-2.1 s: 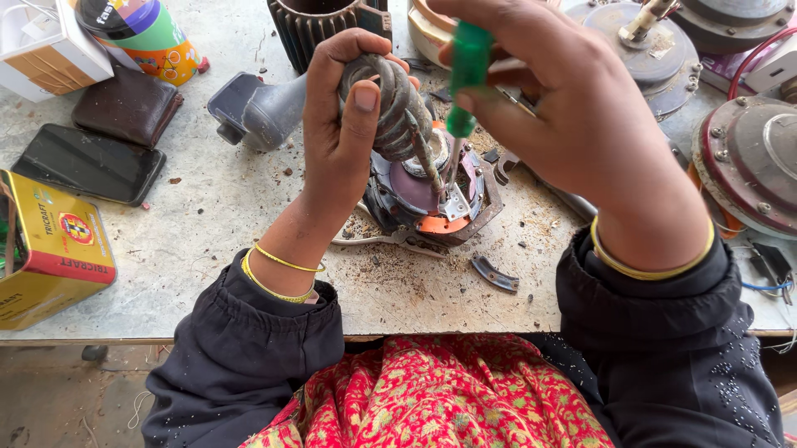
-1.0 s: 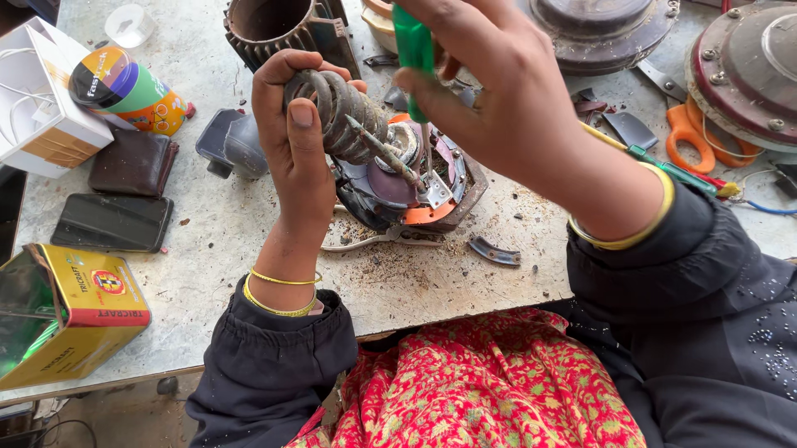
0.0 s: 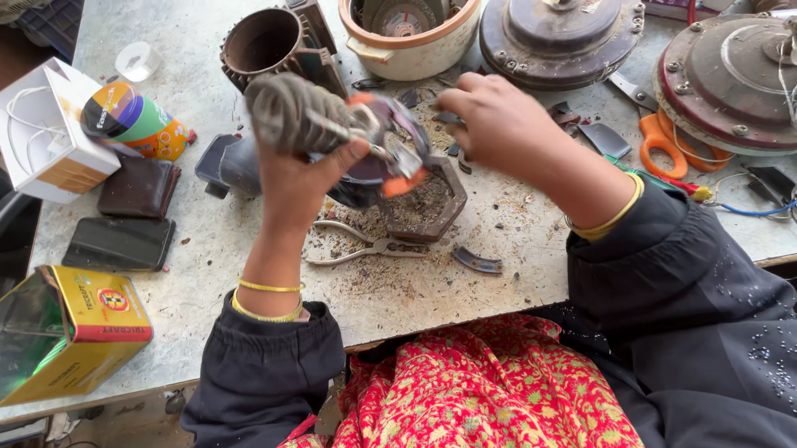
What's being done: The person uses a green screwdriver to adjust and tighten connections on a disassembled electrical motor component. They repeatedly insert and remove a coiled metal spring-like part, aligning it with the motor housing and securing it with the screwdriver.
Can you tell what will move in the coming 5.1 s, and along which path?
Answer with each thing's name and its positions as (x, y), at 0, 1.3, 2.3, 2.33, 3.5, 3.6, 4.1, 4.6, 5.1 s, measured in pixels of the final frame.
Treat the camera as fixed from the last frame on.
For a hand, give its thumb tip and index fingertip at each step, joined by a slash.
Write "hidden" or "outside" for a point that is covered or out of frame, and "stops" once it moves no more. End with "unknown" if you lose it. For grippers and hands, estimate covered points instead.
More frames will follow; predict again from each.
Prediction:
coiled metal element with purple and orange housing: (339, 134) (348, 139) (373, 158) (373, 157) (337, 176) (335, 180) (340, 172) (338, 162) (345, 164)
green-handled screwdriver: hidden (511, 127) (511, 127) (511, 127) (476, 60) (508, 63) (380, 103) (365, 101) (369, 106)
left hand: (363, 146)/(311, 93) (372, 180)/(309, 143) (405, 218)/(373, 175) (406, 217)/(373, 174) (321, 187)/(288, 121) (327, 188)/(292, 121) (342, 180)/(298, 113) (340, 180)/(284, 109) (350, 178)/(295, 111)
right hand: (453, 130)/(442, 106) (416, 124)/(411, 97) (425, 153)/(408, 129) (426, 153)/(408, 129) (485, 80)/(487, 52) (510, 48)/(518, 22) (408, 87)/outside (400, 97)/(384, 29) (401, 97)/(383, 31)

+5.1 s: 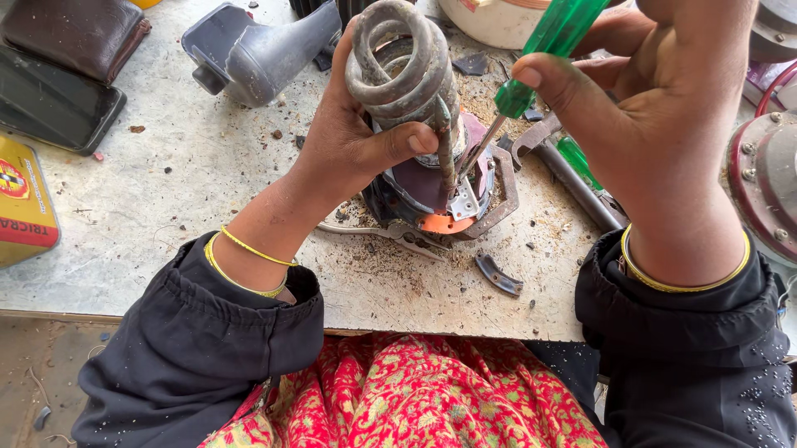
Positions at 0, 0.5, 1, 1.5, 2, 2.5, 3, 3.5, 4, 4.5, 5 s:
coiled metal element with purple and orange housing: (417, 127) (419, 124) (423, 125) (431, 125) (428, 125) (426, 126) (427, 126) stops
green-handled screwdriver: (526, 82) (527, 79) (543, 95) (542, 91) (547, 90) (554, 102) (549, 100) (557, 95) (555, 103) (556, 102) (567, 112)
left hand: (421, 150)/(377, 25) (421, 148)/(375, 22) (419, 145)/(381, 23) (424, 144)/(384, 22) (423, 143)/(388, 21) (422, 142)/(382, 25) (422, 144)/(386, 26) (423, 144)/(388, 26) (440, 164)/(395, 25) (464, 144)/(380, 28) (466, 147)/(378, 26)
right hand: (553, 85)/outside (546, 84)/outside (555, 71)/outside (569, 69)/outside (557, 72)/outside (533, 97)/outside (582, 68)/outside (586, 72)/outside (539, 92)/(590, 16) (538, 86)/outside (544, 97)/outside

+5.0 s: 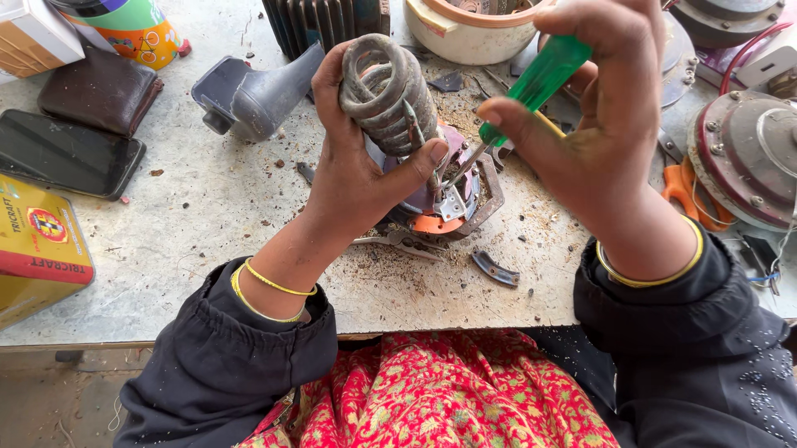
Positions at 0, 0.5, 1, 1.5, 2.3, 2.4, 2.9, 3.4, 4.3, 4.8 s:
coiled metal element with purple and orange housing: (408, 139) (413, 141) (414, 136) (415, 135) (461, 148) (465, 150) (444, 129) (443, 144) (467, 152) (443, 136)
green-handled screwdriver: (513, 109) (526, 112) (538, 116) (676, 82) (581, 159) stops
left hand: (440, 151)/(352, 60) (448, 162)/(376, 68) (448, 160)/(392, 86) (438, 167)/(399, 79) (471, 220)/(485, 238) (470, 229)/(482, 239) (470, 221)/(428, 171) (470, 244)/(430, 172) (469, 227)/(482, 239) (462, 238)/(469, 214)
right hand: (491, 99)/(550, 4) (500, 108)/outside (530, 102)/(568, 9) (650, 97)/(628, 55) (477, 156)/(460, 142) (480, 157)/(462, 140) (493, 147)/(495, 109) (500, 151)/(488, 107) (484, 151)/(468, 137) (488, 149)/(483, 127)

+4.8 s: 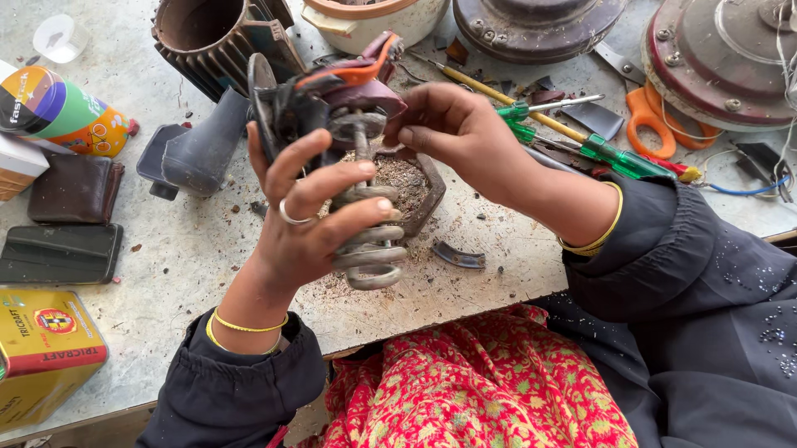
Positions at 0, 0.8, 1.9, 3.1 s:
coiled metal element with purple and orange housing: (346, 139) (352, 158) (395, 157) (350, 161)
left hand: (401, 232)/(387, 211) (403, 239)/(342, 207) (421, 254)/(418, 255) (405, 236)/(356, 238)
right hand: (405, 134)/(392, 114) (403, 145)/(409, 136) (411, 127)/(385, 105) (413, 122)/(421, 104)

